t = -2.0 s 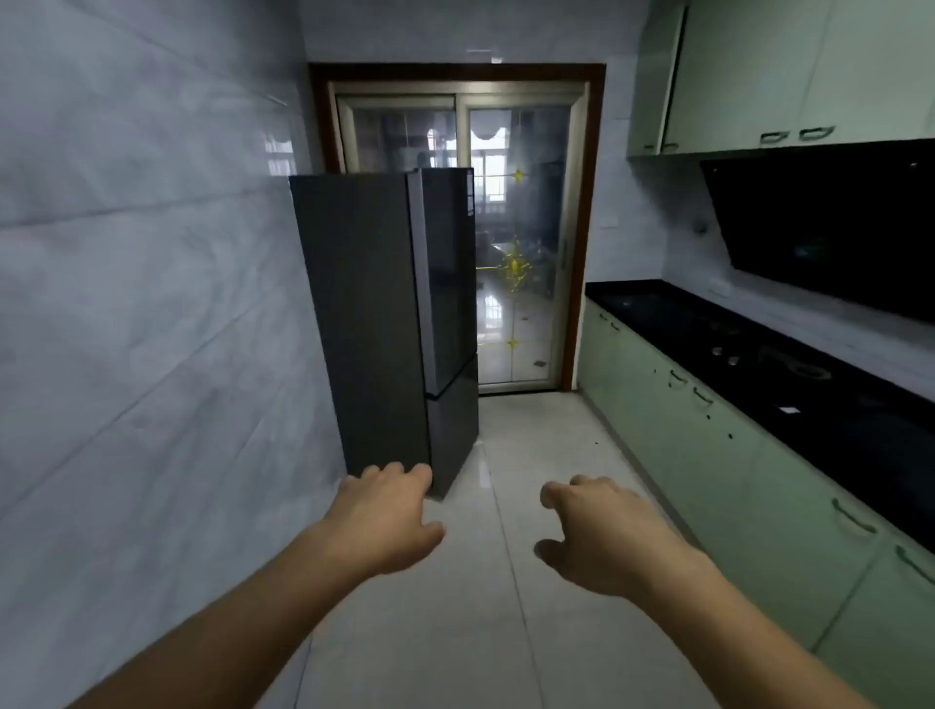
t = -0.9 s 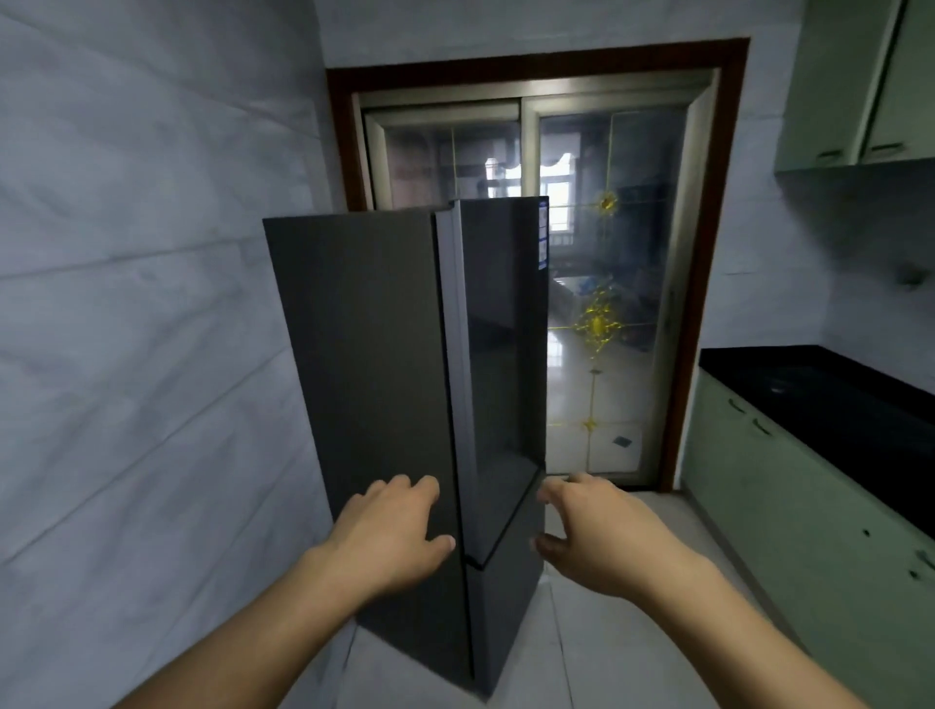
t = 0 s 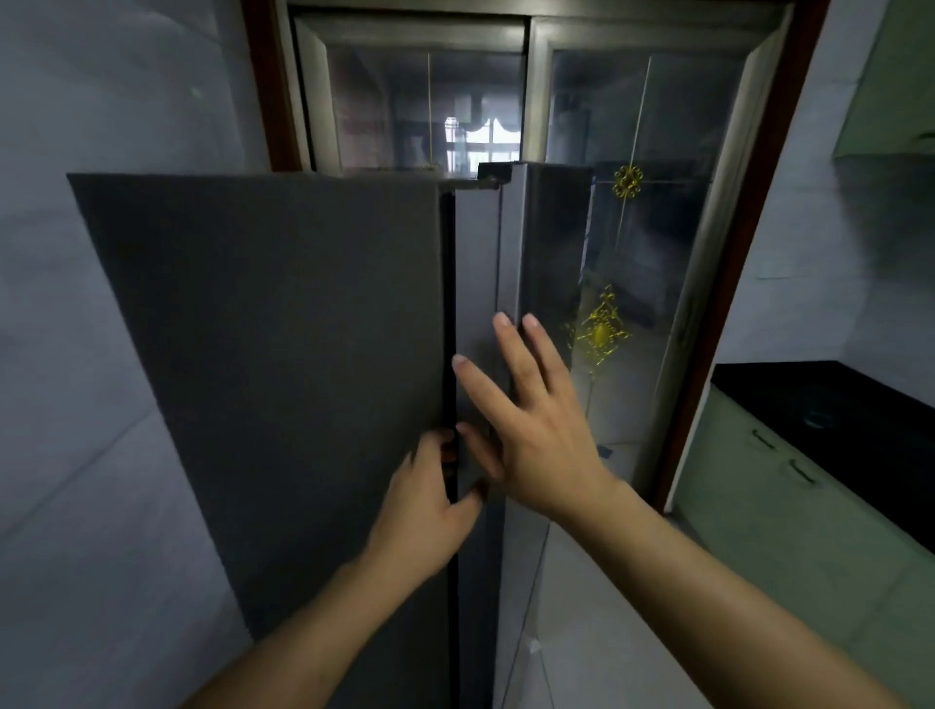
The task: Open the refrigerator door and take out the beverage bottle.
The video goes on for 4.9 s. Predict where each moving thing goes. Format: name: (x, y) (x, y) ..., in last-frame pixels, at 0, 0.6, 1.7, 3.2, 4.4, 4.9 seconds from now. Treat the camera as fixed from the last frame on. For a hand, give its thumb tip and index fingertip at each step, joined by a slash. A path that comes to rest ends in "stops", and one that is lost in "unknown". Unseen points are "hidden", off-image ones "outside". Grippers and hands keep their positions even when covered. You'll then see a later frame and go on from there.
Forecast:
dark gray upper refrigerator door: (526, 417) (530, 407) (735, 382) (673, 325) (774, 367) (732, 384)
blue-labeled beverage bottle: hidden hidden (635, 293) (428, 312) (653, 370) (497, 409)
light blue bottle cap: hidden hidden (632, 255) (417, 275) (638, 258) (471, 271)
left hand: (483, 482)/(459, 439) (518, 488)/(490, 459) (794, 368)/(763, 336) (454, 327)/(429, 324) (700, 401)/(645, 368) (558, 449)/(492, 409)
right hand: (466, 420)/(463, 360) (479, 408)/(475, 370) (837, 296)/(846, 270) (667, 305)/(697, 303) (793, 384)/(786, 339) (746, 406)/(754, 362)

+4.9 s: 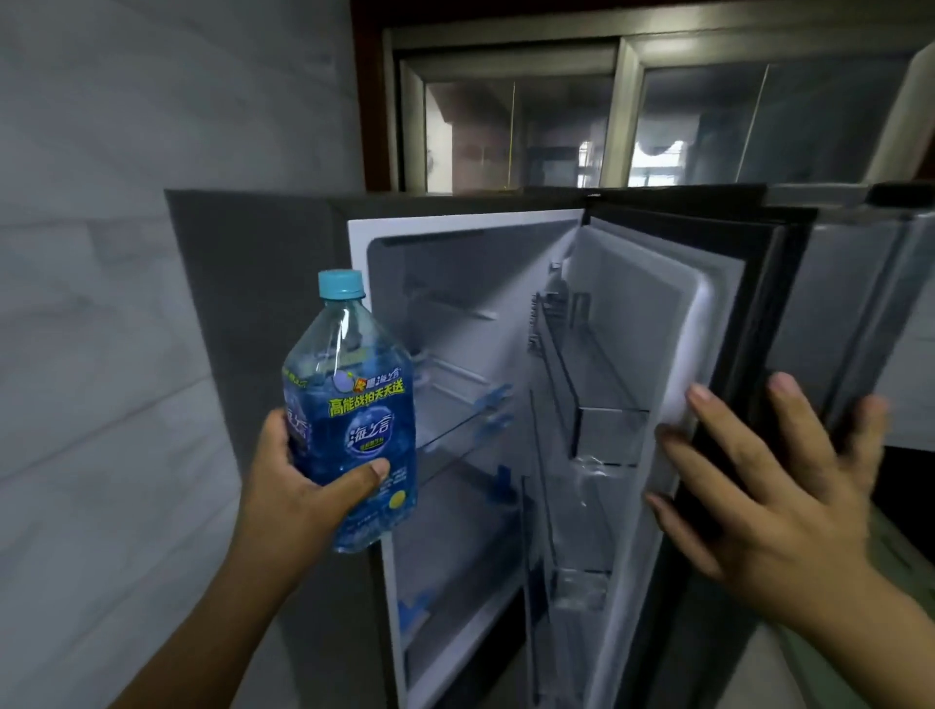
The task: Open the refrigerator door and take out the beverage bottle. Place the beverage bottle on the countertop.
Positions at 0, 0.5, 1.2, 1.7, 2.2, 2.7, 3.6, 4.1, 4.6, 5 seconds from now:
dark gray upper refrigerator door: (687, 453) (478, 438) (439, 417) (439, 417) (439, 417) hidden hidden hidden hidden hidden
blue-labeled beverage bottle: (352, 421) (229, 431) (221, 462) (637, 659) hidden hidden hidden hidden hidden hidden
light blue bottle cap: (340, 284) (193, 299) (161, 325) (721, 537) hidden hidden hidden hidden hidden hidden
left hand: (389, 473)/(336, 419) (264, 483)/(224, 428) (241, 535)/(220, 451) outside/(607, 603) unknown
right hand: (660, 480)/(679, 427) (416, 428)/(413, 392) (318, 532)/(344, 473) outside unknown

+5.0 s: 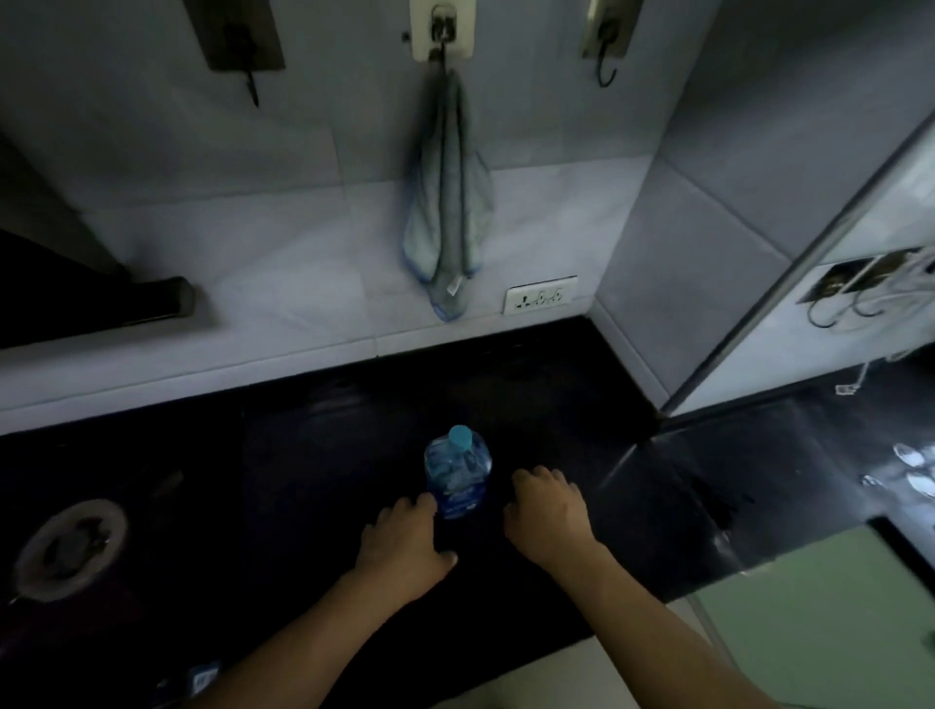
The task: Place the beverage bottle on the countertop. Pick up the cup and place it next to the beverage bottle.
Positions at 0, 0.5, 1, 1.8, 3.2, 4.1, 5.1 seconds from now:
small clear cup with handle: (909, 458) (909, 458) (909, 458) (909, 458) (916, 399) (541, 560) (480, 564)
left hand: (459, 555)/(436, 509) (628, 578)/(606, 527) outside/(897, 560) outside outside/(922, 394) (581, 597)/(538, 554) (496, 609)/(458, 569)
right hand: (510, 503)/(517, 499) (681, 562)/(688, 544) outside outside outside (579, 564)/(584, 575) (512, 569)/(512, 557)

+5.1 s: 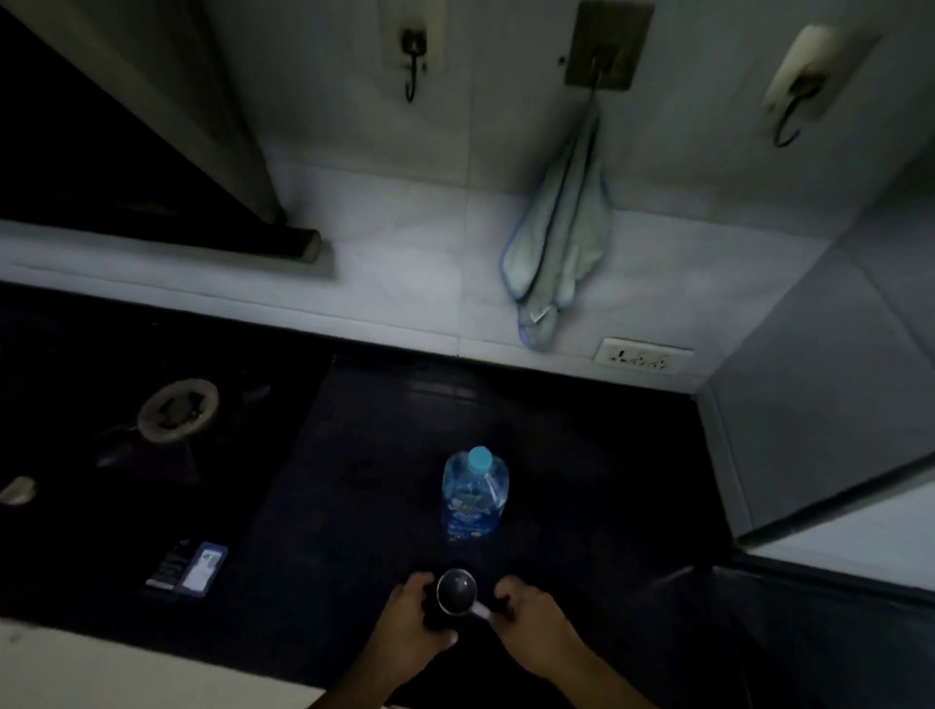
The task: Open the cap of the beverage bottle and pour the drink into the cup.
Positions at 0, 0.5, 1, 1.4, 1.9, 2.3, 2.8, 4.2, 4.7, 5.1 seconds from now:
blue-labeled beverage bottle: (475, 494) (475, 494) (475, 494) (467, 498) (429, 514) (448, 580) (471, 574) (439, 574) (373, 592) (374, 619)
light blue bottle cap: (479, 459) (479, 459) (479, 459) (473, 461) (460, 464) hidden hidden (532, 557) (578, 638) (586, 646)
left hand: (450, 644)/(436, 585) (413, 645)/(391, 579) (406, 660)/(390, 597) (398, 654)/(385, 601) (444, 593)/(410, 487) (447, 680)/(425, 577) (451, 699)/(431, 592) (426, 695)/(425, 573) (366, 687)/(356, 598) (365, 701)/(350, 626)
right hand: (481, 614)/(490, 603) (533, 687)/(536, 617) (454, 462)/(477, 430) (451, 450)/(479, 442) (420, 458)/(471, 469) (473, 474)/(538, 527) (524, 469)/(557, 516) (513, 550)/(509, 536) (568, 641)/(578, 621) (551, 684)/(580, 629)

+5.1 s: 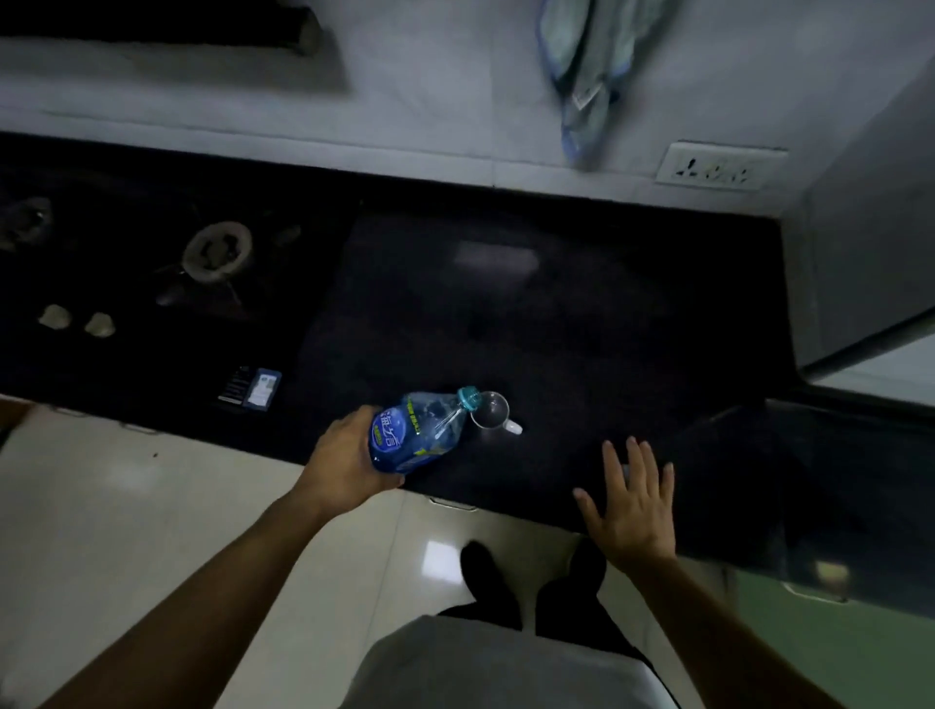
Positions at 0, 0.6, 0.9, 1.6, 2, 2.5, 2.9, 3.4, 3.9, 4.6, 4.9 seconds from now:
blue-labeled beverage bottle: (413, 433) (423, 435) (424, 433) (422, 438) (421, 438) (417, 441) (415, 440) (413, 443) (425, 447) (502, 434) (549, 420)
light blue bottle cap: (615, 460) (626, 472) (626, 472) (626, 472) (626, 472) (626, 472) (626, 472) (626, 472) (619, 462) (578, 379) (655, 364)
left hand: (404, 487)/(387, 431) (412, 483)/(394, 423) (410, 482)/(392, 427) (407, 487)/(385, 432) (404, 489)/(382, 434) (405, 493)/(380, 439) (403, 492)/(378, 437) (405, 494)/(378, 438) (419, 502)/(397, 448) (496, 502)/(481, 426) (546, 494)/(527, 409)
right hand: (578, 489)/(611, 449) (578, 487)/(610, 446) (579, 488)/(610, 447) (578, 489)/(610, 448) (579, 490)/(610, 449) (579, 489)/(611, 449) (579, 489)/(610, 449) (579, 487)/(610, 446) (613, 464)/(616, 449) (567, 376)/(587, 383) (662, 341)/(633, 345)

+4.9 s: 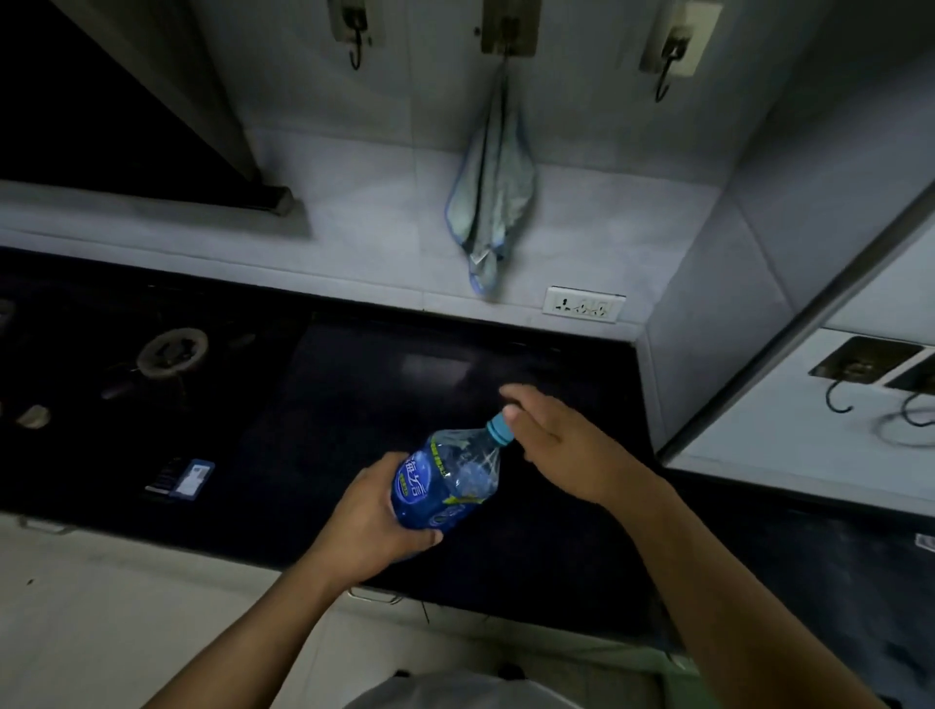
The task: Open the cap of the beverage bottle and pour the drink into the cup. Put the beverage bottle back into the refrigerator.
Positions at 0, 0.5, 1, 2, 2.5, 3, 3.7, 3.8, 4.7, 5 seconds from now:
blue-labeled beverage bottle: (443, 481) (493, 473) (519, 498) (411, 519) outside hidden hidden hidden hidden hidden
light blue bottle cap: (503, 427) (561, 414) (623, 443) (430, 420) outside hidden hidden hidden hidden hidden
left hand: (438, 543)/(426, 473) (488, 538)/(471, 466) (503, 556)/(508, 472) (444, 586)/(388, 526) outside unknown
right hand: (504, 411)/(495, 418) (546, 414)/(559, 415) (589, 429)/(620, 436) (496, 429)/(436, 470) outside unknown

